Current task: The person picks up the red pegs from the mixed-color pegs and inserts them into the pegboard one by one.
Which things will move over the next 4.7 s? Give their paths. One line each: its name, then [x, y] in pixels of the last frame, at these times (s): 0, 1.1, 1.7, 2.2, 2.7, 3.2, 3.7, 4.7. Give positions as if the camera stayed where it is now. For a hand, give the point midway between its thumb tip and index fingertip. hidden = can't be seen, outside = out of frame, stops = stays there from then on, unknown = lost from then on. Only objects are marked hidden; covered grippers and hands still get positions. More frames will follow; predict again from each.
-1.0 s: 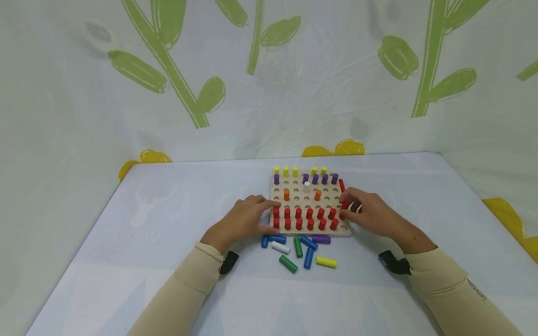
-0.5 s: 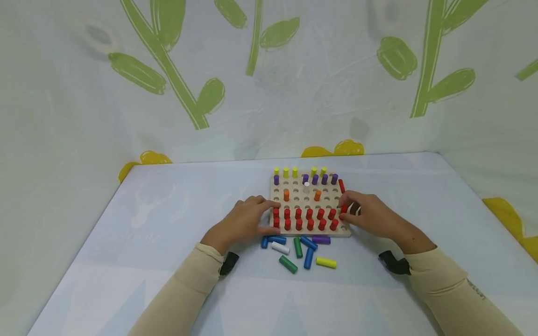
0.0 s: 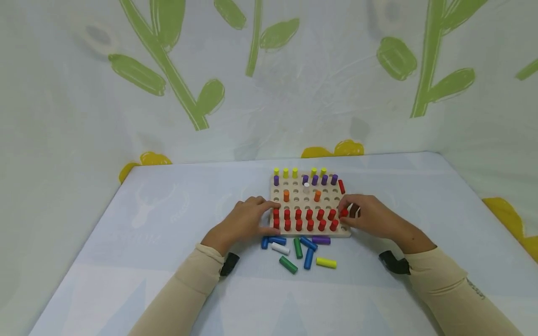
red wooden peg: [341, 187] [341, 187] [342, 186] [342, 185] [344, 187] [354, 196] [356, 208] [347, 224]
right hand: [338, 219] [343, 187] [340, 186] [340, 187] [342, 188] [352, 198] [356, 209] [344, 225]

